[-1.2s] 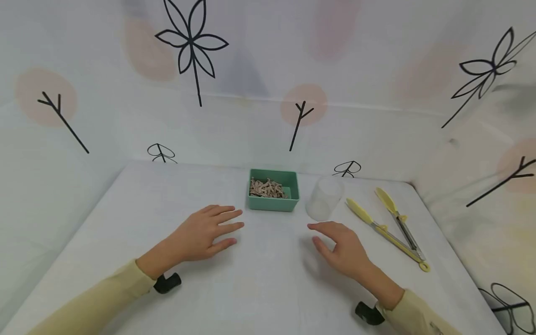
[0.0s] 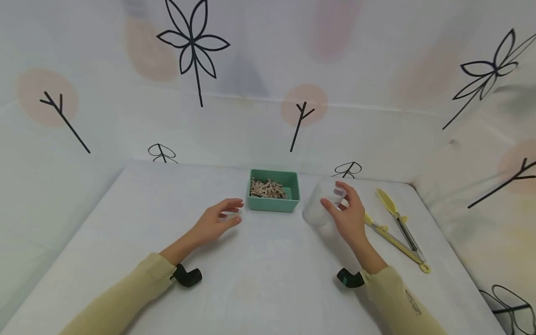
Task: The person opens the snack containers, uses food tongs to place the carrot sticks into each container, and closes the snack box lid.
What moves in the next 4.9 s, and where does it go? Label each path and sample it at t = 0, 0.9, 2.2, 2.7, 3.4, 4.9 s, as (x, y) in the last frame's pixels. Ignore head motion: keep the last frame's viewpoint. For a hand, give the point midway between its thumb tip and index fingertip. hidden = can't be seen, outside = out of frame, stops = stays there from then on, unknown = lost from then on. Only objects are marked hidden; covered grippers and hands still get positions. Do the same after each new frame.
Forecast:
clear plastic snack container: (322, 205) (285, 230) (270, 228) stops
clear round plastic lid: (332, 191) (298, 213) (292, 222) (292, 224) (290, 225) (288, 229)
left hand: (249, 210) (274, 222) (281, 229) (283, 232) stops
right hand: (338, 191) (304, 216) (294, 212) (294, 214) (297, 221) (296, 226)

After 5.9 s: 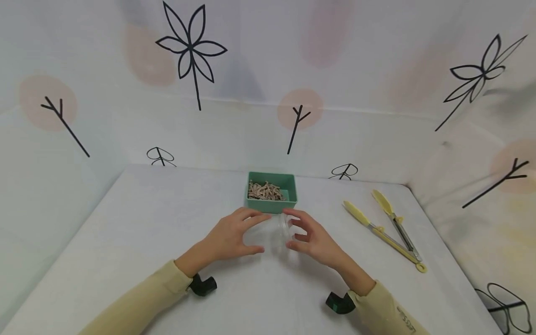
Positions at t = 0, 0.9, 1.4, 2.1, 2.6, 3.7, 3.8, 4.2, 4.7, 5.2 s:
clear plastic snack container: (263, 232) (250, 222) (226, 217) (225, 216) (225, 216) (225, 216) (225, 216) (225, 216) (225, 217) (227, 213)
clear round plastic lid: (288, 230) (315, 230) (330, 232) stops
yellow and steel food tongs: (392, 234) (392, 234) (392, 234) (392, 234) (392, 234) (388, 230) (388, 230) (388, 223) (370, 206) (330, 196)
left hand: (275, 235) (257, 220) (236, 215) (232, 209) (235, 205) stops
right hand: (292, 228) (318, 227) (331, 231) (347, 225) (393, 220) (385, 217) (387, 217) (389, 215) (362, 199) (322, 193)

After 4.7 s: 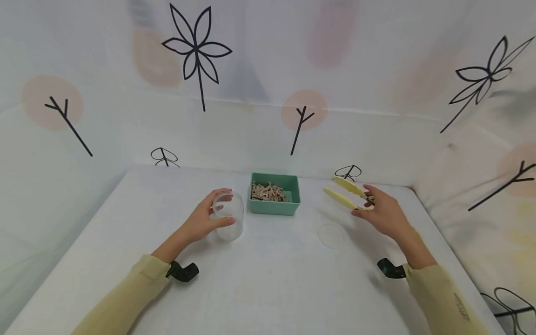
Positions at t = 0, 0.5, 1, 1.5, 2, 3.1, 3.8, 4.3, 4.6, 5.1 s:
clear plastic snack container: (228, 217) (230, 213) (231, 212) (231, 213) hidden (233, 209) stops
yellow and steel food tongs: (374, 207) (333, 197) (314, 190) (303, 189) (306, 186) (309, 168) (279, 166) (279, 169) (289, 169) (311, 174)
bunch of brownish snack sticks: hidden hidden hidden hidden hidden (259, 176) (239, 193) hidden hidden hidden
right hand: (365, 201) (325, 194) (308, 190) (296, 190) (300, 189) (301, 173) (270, 177) (269, 178) (280, 174) (303, 179)

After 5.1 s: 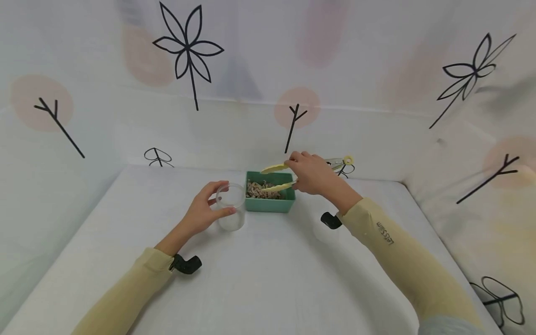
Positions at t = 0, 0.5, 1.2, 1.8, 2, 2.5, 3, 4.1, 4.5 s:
yellow and steel food tongs: (305, 171) (311, 177) (308, 179) (300, 183) (301, 183) (309, 179) (307, 169) (275, 183) (280, 180)
bunch of brownish snack sticks: hidden hidden hidden hidden hidden (270, 185) (266, 170) (233, 198) (233, 222)
right hand: (297, 176) (302, 187) (299, 186) (291, 186) (293, 186) (302, 181) (299, 170) (266, 188) (273, 184)

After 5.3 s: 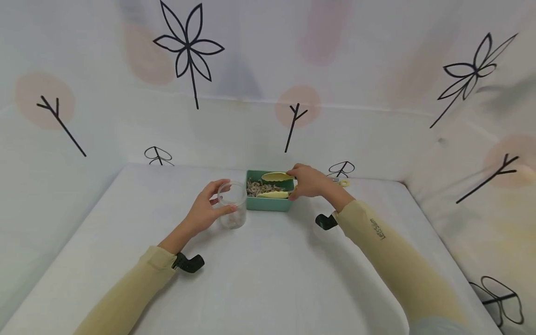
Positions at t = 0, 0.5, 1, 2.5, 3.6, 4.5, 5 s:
yellow and steel food tongs: (301, 184) (293, 183) (293, 183) (300, 167) (283, 177) (306, 181) (296, 182)
bunch of brownish snack sticks: hidden hidden (251, 184) (248, 170) (235, 215) hidden hidden
right hand: (295, 186) (285, 185) (288, 186) (292, 170) (275, 183) (297, 185) (288, 187)

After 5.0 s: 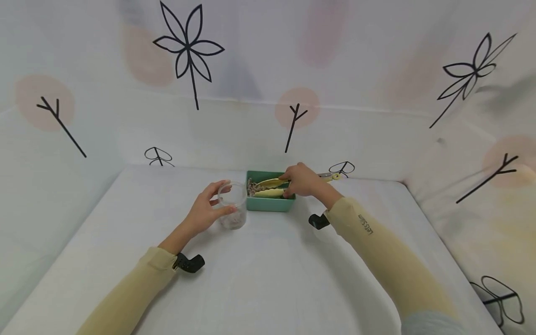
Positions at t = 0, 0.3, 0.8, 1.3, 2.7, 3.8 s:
yellow and steel food tongs: (296, 182) (296, 183) (303, 181) (310, 174) (280, 178) (289, 180)
bunch of brownish snack sticks: hidden (253, 188) (262, 188) (268, 180) (234, 193) hidden
right hand: (288, 187) (289, 187) (297, 184) (303, 175) (271, 183) (280, 181)

